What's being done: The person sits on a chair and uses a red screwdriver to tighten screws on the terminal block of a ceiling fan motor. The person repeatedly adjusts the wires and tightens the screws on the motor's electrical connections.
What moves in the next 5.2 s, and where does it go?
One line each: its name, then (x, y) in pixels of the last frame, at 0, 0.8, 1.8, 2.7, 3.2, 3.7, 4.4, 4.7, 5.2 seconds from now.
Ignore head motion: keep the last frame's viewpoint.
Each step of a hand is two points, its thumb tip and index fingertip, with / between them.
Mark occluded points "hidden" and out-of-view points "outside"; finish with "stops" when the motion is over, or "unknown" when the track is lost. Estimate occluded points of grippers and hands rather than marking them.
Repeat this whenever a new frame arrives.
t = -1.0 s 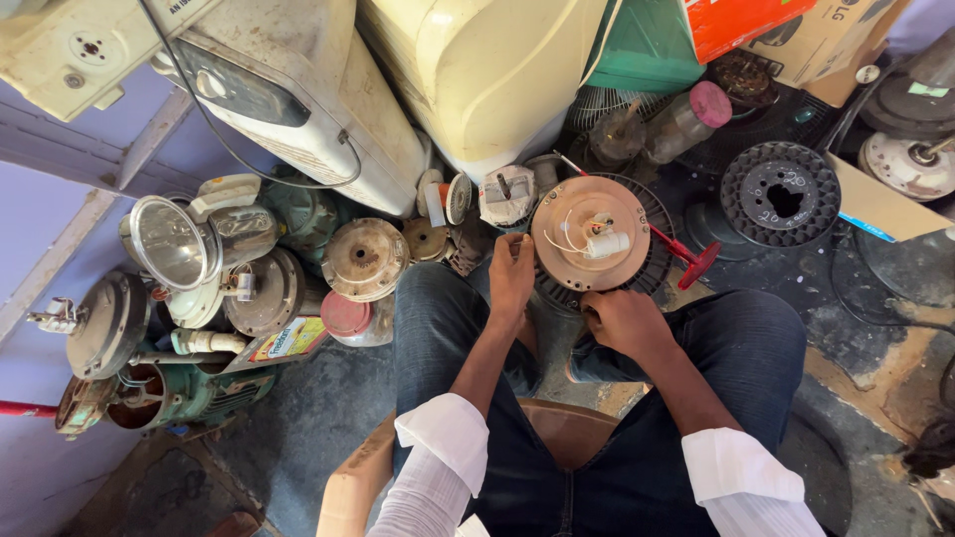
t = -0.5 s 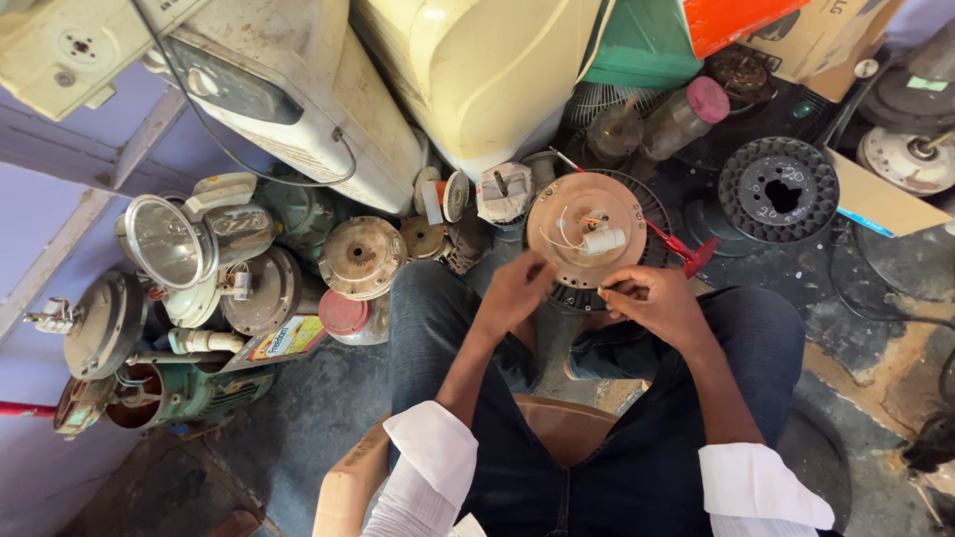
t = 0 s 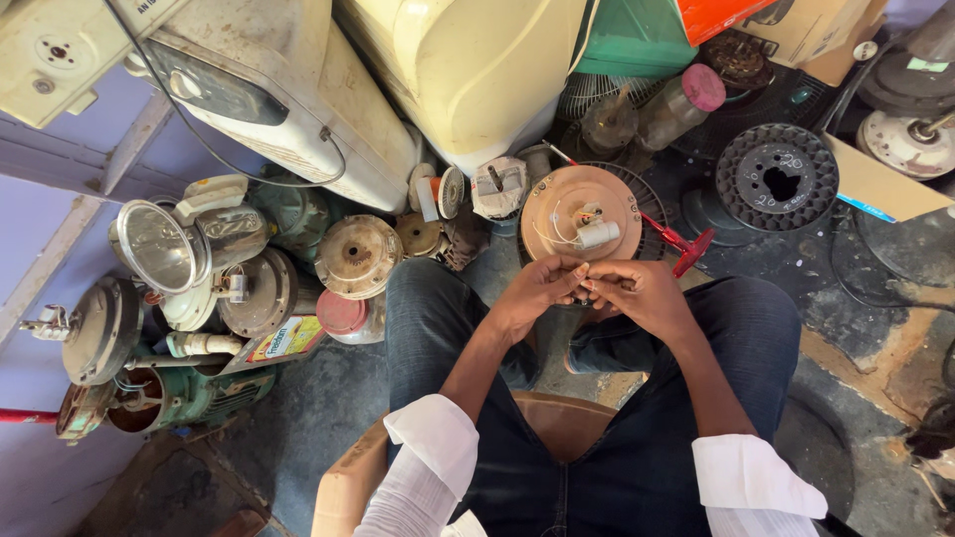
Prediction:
left hand: (581, 271)/(590, 269) (576, 271)/(577, 269) (566, 272)/(561, 264) (560, 271)/(559, 266) (530, 272)/(534, 266) (521, 268)/(526, 261) (539, 267)/(536, 262) stops
right hand: (592, 285)/(584, 273) (589, 278)/(586, 268) (591, 274)/(590, 266) (600, 272)/(595, 262) (573, 267)/(570, 261) (578, 253)/(573, 245) (662, 221)/(699, 207) (657, 231)/(690, 212) (668, 234)/(706, 208)

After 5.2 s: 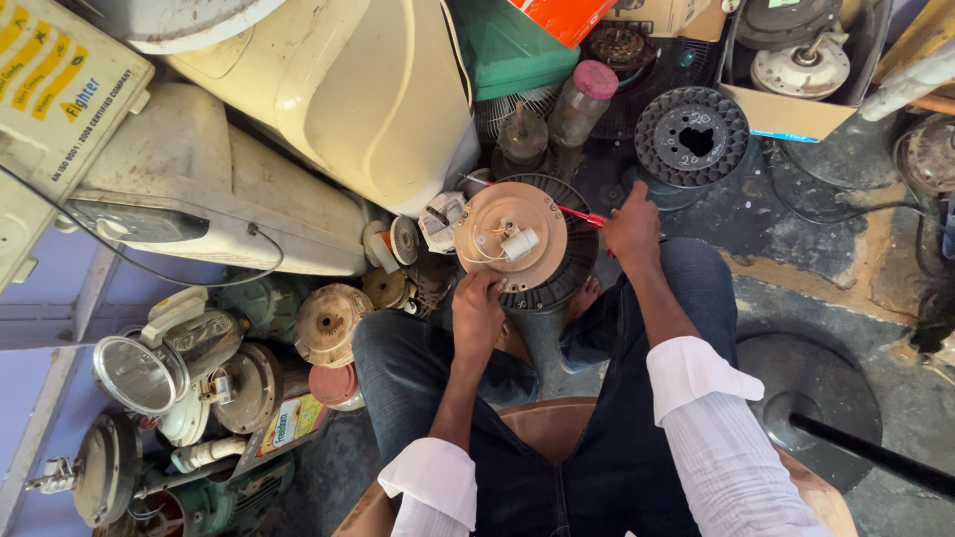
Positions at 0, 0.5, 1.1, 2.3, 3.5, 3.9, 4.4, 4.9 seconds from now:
red T-handle screwdriver: (576, 213) (622, 158) (624, 168) (712, 134) (632, 196) stops
left hand: (500, 284)/(499, 281) (508, 284)/(506, 279) (521, 277)/(515, 273) (522, 289)/(512, 292) (538, 298)/(525, 299) stops
right hand: (614, 215)/(639, 181) (664, 164)/(677, 149) (759, 142)/(776, 102) (844, 150)/(853, 131) (711, 188)/(723, 177) (710, 188)/(721, 176) (702, 188)/(714, 176) (696, 190)/(712, 176)

